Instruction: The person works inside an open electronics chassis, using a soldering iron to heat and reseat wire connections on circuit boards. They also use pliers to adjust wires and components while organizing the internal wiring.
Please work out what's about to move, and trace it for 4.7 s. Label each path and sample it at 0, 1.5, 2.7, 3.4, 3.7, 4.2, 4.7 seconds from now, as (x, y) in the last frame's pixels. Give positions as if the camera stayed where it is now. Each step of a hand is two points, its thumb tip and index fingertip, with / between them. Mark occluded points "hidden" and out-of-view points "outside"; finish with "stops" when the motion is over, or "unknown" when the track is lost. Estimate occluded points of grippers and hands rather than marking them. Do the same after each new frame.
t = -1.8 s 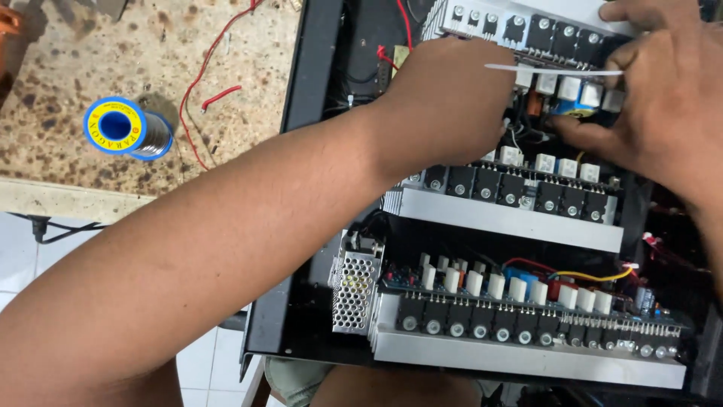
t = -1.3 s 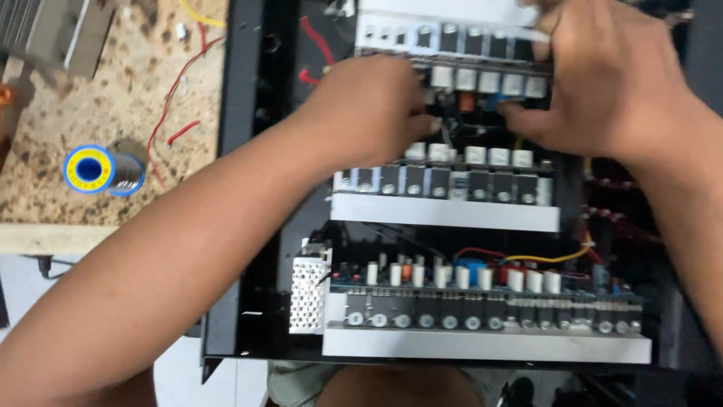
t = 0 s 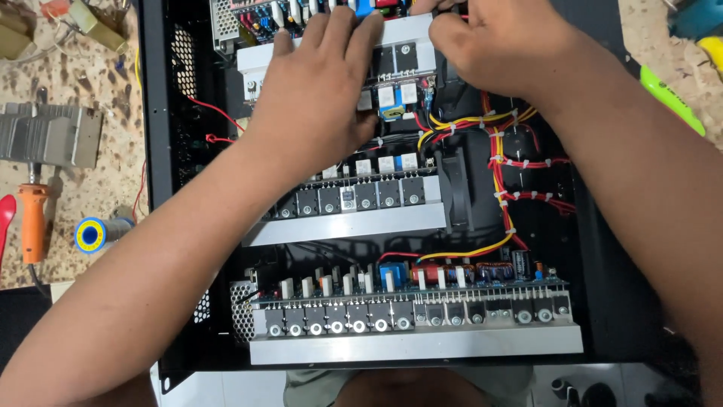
left hand: (367, 118)/(371, 17) (202, 299)/(181, 221) unknown
right hand: (453, 27)/(440, 26) outside outside outside outside outside outside

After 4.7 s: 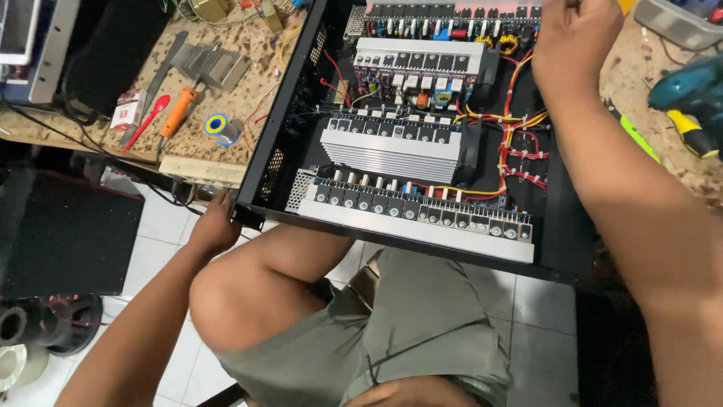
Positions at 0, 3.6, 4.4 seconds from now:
left hand: (235, 223)/(235, 193) (292, 145)/(301, 139) (311, 134)/(308, 134)
right hand: outside/(569, 23) (417, 68)/(422, 70) (423, 112)/(408, 104)

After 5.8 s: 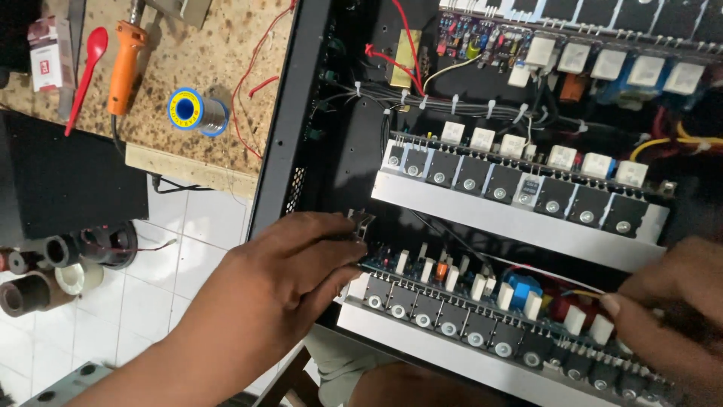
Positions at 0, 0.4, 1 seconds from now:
left hand: (355, 275)/(365, 254) (293, 274)/(379, 259) (344, 212)/(359, 194)
right hand: (610, 305)/(615, 307) (602, 295)/(613, 336) outside

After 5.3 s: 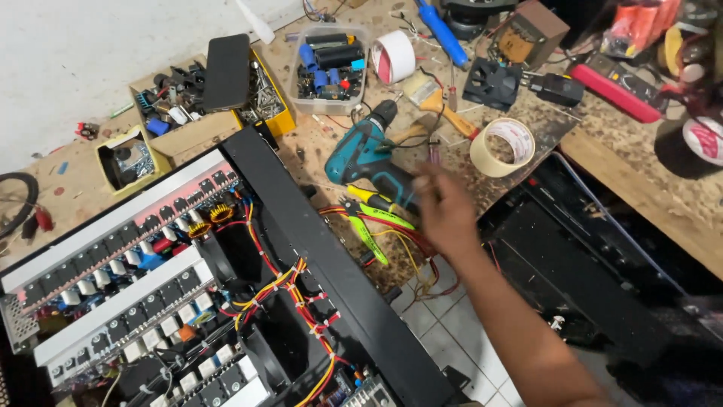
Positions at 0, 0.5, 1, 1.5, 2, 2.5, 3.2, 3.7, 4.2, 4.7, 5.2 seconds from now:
right hand: (419, 180)/(422, 166) (420, 154)/(433, 145) unknown

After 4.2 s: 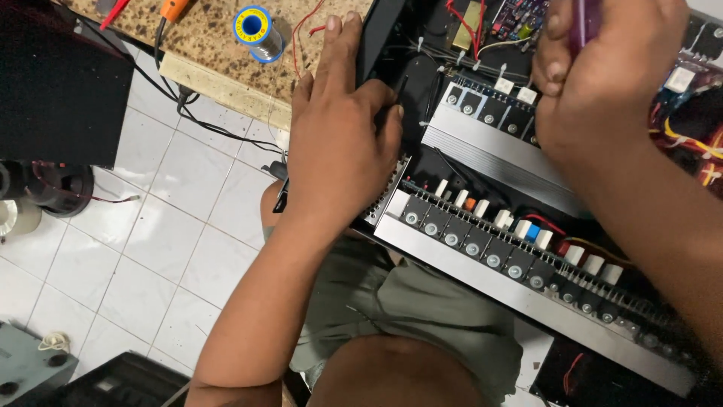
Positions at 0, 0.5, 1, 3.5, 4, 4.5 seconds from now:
purple lighter: (584, 23) (611, 10) (462, 80) hidden hidden (445, 90)
black sleeved wire: (400, 90) (397, 93) (393, 99) (406, 93) (410, 95) (414, 101)
right hand: outside/(582, 13) outside/(591, 13) (465, 64)/(420, 61) unknown

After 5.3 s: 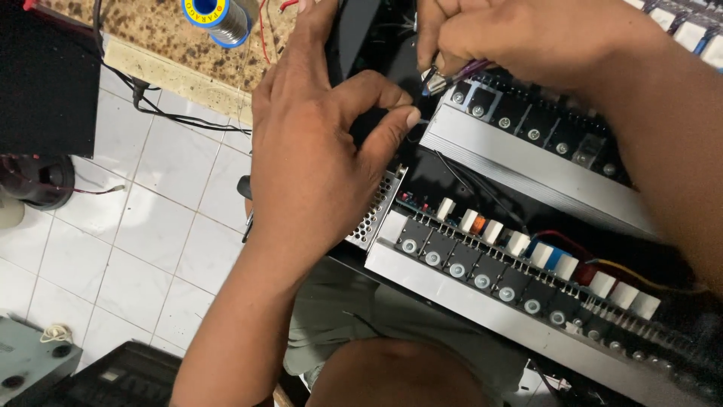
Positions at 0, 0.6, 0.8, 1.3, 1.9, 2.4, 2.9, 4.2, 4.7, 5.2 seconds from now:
purple lighter: (456, 75) (455, 75) (455, 75) (452, 75) (450, 76) (450, 77) (453, 76) (435, 91) (480, 10) (381, 373)
black sleeved wire: (420, 93) (418, 90) (415, 91) (414, 92) (413, 97) (415, 97) (416, 93) (402, 104) (414, 85) (404, 80)
left hand: (411, 115)/(400, 111) (411, 115)/(404, 111) (405, 112)/(403, 105) (410, 119)/(397, 118) (401, 115)/(405, 114) (406, 116)/(403, 114) (403, 113)/(400, 121) (391, 108)/(389, 121) (386, 108)/(395, 106) (385, 106)/(388, 113)
right hand: (446, 64)/(426, 70) (437, 68)/(429, 75) (440, 64)/(427, 75) (438, 70)/(427, 71) (437, 65)/(424, 75) (436, 67)/(421, 76) (444, 60)/(423, 69) (414, 95)/(436, 73) (492, 23)/outside (393, 377)/(408, 336)

